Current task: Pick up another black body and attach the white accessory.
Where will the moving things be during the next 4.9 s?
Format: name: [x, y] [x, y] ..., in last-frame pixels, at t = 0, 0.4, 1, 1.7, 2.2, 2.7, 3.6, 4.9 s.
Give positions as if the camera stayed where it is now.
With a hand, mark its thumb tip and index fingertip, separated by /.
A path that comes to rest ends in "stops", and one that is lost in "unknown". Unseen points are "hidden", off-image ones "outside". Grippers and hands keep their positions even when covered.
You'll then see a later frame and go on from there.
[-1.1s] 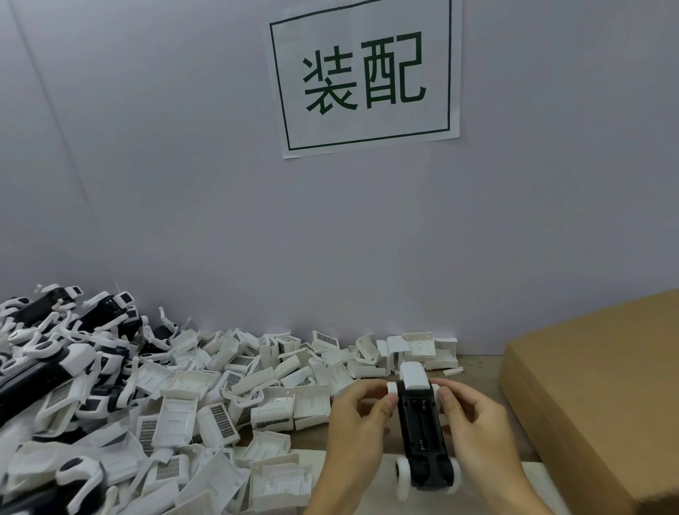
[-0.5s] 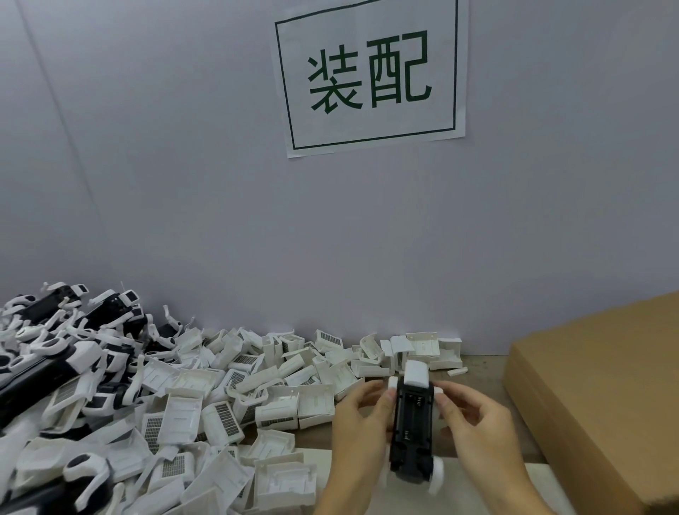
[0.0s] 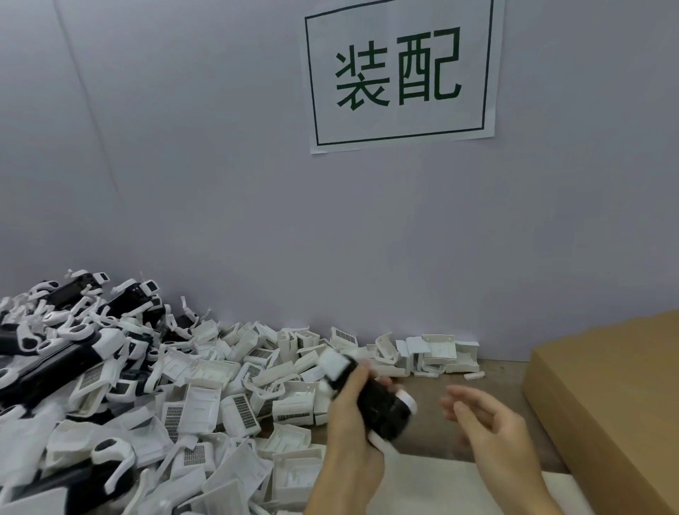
black toy body with white legs: [370, 398] [324, 389] [331, 381] [399, 406] [405, 409] [420, 414] [419, 399] [415, 417]
white cover with grid pattern: [324, 400] hidden hidden [429, 392] [418, 398] [421, 410] [416, 392] hidden
left hand: [377, 365]/[382, 372] [312, 349]/[326, 354] [326, 344]/[346, 351] [394, 370]/[399, 370] [406, 380]/[415, 374] [422, 393]/[423, 386] [416, 384]/[426, 385] [391, 372]/[405, 372]
right hand: [453, 409]/[443, 394] [375, 422]/[343, 413] [366, 410]/[361, 415] [445, 380]/[434, 369] [405, 393]/[402, 390] [427, 388]/[406, 394] [428, 390]/[419, 382] [418, 417]/[401, 432]

